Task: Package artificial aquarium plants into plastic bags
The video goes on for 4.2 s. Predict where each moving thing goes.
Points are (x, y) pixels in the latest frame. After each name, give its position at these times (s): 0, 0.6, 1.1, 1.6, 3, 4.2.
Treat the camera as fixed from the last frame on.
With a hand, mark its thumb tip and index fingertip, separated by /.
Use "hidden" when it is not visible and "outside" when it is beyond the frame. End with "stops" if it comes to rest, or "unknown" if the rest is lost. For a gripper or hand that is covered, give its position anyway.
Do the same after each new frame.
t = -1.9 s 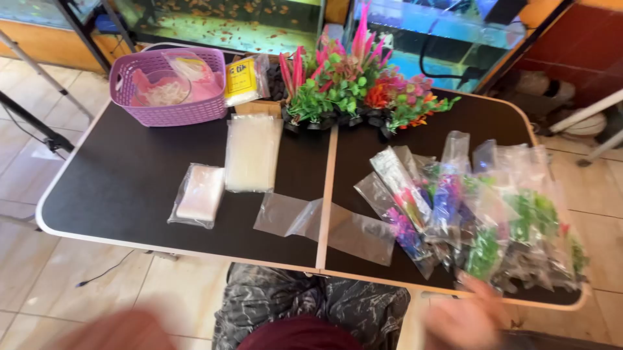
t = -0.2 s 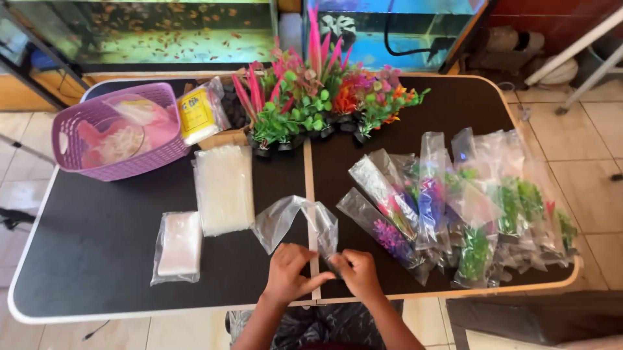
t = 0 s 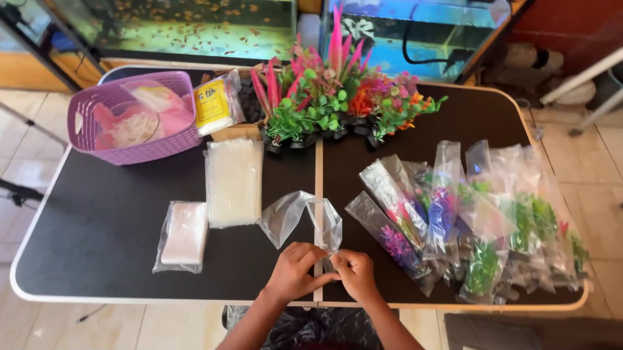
long clear plastic bag: (311, 209) (313, 205) (318, 212) (303, 192) (297, 193) (311, 198)
left hand: (339, 278)/(325, 255) (327, 256)/(326, 243) (311, 213)/(302, 186) (339, 267)/(330, 234) (324, 246)/(321, 246) (321, 251)/(323, 250)
right hand: (334, 255)/(349, 272) (344, 253)/(338, 237) (362, 251)/(374, 242) (338, 252)/(342, 241) (334, 254)/(334, 252) (333, 253)/(350, 230)

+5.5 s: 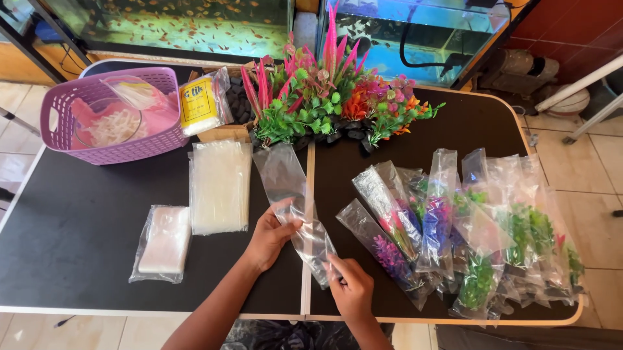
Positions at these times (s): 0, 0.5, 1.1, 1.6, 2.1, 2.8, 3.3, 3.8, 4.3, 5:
long clear plastic bag: (295, 212) (291, 213) (288, 211) (289, 222) (287, 224) (312, 210) (303, 213) (306, 218) (301, 216) (302, 214)
green round-leaf artificial plant: (393, 122) (393, 122) (393, 122) (393, 122) (393, 122) (393, 122) (393, 122) (393, 122) (396, 123) (407, 146)
orange artificial plant: (404, 123) (404, 123) (404, 123) (404, 123) (404, 123) (404, 123) (404, 123) (404, 123) (404, 123) (398, 159)
left hand: (299, 223)/(293, 200) (283, 210)/(288, 196) (267, 201)/(266, 182) (263, 199)/(263, 192) (268, 197)/(267, 200) (285, 212)/(251, 183) (321, 252)/(319, 223) (324, 257)/(319, 223) (317, 257)/(321, 230) (321, 253)/(318, 234)
right hand: (327, 265)/(328, 255) (333, 276)/(316, 257) (324, 270)/(318, 249) (328, 283)/(311, 276) (328, 287)/(313, 277) (345, 281)/(333, 259) (333, 283)/(316, 268) (375, 213)/(379, 208) (363, 141)/(391, 131) (372, 165)/(416, 156)

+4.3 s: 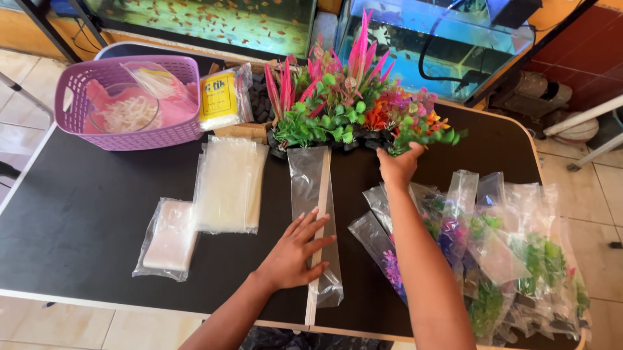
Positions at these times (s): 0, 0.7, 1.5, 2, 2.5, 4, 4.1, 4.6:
green round-leaf artificial plant: (417, 136) (429, 162) (322, 220) (317, 234) (314, 227) (310, 235) stops
orange artificial plant: (432, 126) (420, 175) stops
left hand: (328, 266)/(334, 239) (334, 263)/(331, 242) (331, 270)/(323, 241) (325, 250)/(318, 243) (326, 253)/(313, 253) (323, 249)/(319, 241) (322, 249)/(316, 243) (316, 247)/(316, 239)
right hand: (381, 150)/(409, 143) (390, 177)/(437, 172) (336, 241)/(346, 227) (328, 247)/(334, 238) (335, 247)/(340, 228) (330, 251)/(330, 232) stops

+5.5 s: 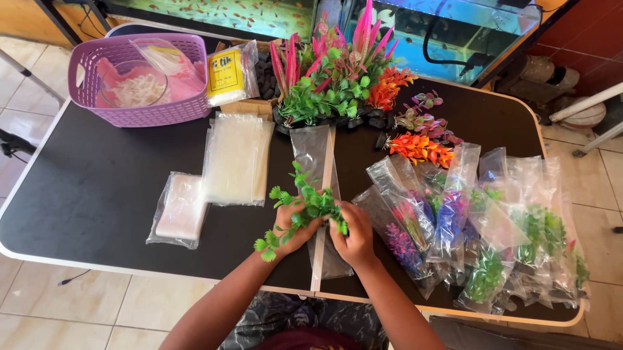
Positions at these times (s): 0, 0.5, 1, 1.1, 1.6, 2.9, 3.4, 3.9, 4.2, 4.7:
green round-leaf artificial plant: (311, 205) (311, 203) (312, 202) (312, 201) (315, 204) (319, 218) (349, 227) (355, 210) (351, 201) (332, 180)
left hand: (328, 216)/(323, 204) (327, 214)/(322, 207) (327, 213)/(322, 202) (325, 212)/(321, 199) (331, 219)/(327, 197) (327, 226)/(327, 200) (331, 220)/(334, 195) (333, 220)/(333, 196) (326, 209)/(321, 190) (309, 195)/(302, 185)
right hand: (330, 218)/(335, 203) (333, 220)/(347, 202) (334, 213)/(338, 209) (334, 214)/(338, 209) (333, 216)/(342, 209) (349, 210)/(348, 209) (346, 215)/(352, 211) (351, 212)/(355, 204) (366, 203)/(370, 197) (408, 226)/(385, 190)

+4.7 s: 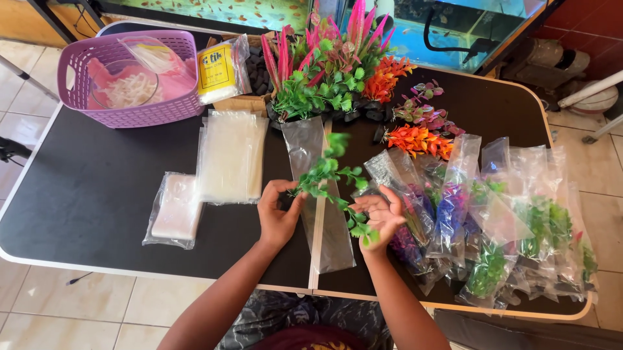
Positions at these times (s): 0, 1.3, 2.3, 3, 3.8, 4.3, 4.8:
green round-leaf artificial plant: (328, 178) (339, 188) (344, 201) (344, 198) (343, 198) (346, 194) (348, 196)
left hand: (305, 194)/(297, 183) (315, 210)/(309, 191) (324, 216)/(323, 209) (324, 211)/(324, 205) (326, 212)/(318, 215) (324, 208)/(322, 209) (325, 213)/(325, 214)
right hand: (407, 223)/(383, 186) (348, 207)/(355, 178) (331, 215)/(341, 196) (330, 212)/(345, 197) (334, 213)/(349, 190) (340, 205)/(350, 196) (344, 203)/(350, 203)

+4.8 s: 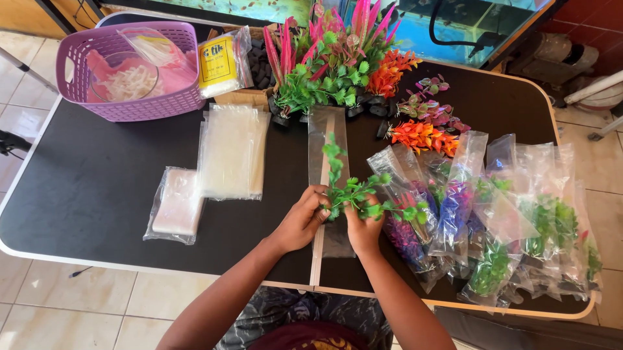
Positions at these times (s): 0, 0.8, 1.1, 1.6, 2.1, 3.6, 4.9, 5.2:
green round-leaf artificial plant: (350, 192) (353, 193) (348, 195) (338, 194) (343, 197) (336, 199) (332, 203) (338, 202)
left hand: (327, 210)/(327, 211) (333, 216)/(326, 197) (324, 203)/(324, 198) (319, 199)/(318, 201) (329, 208)/(327, 196) (333, 210)/(333, 199) (339, 237)/(328, 178) (327, 236)/(320, 174)
right hand: (346, 200)/(353, 199) (347, 200)/(350, 202) (344, 200)/(348, 200) (339, 203)/(345, 200) (343, 202)/(345, 202) (341, 205)/(339, 197) (354, 219)/(355, 186) (409, 213)/(370, 176)

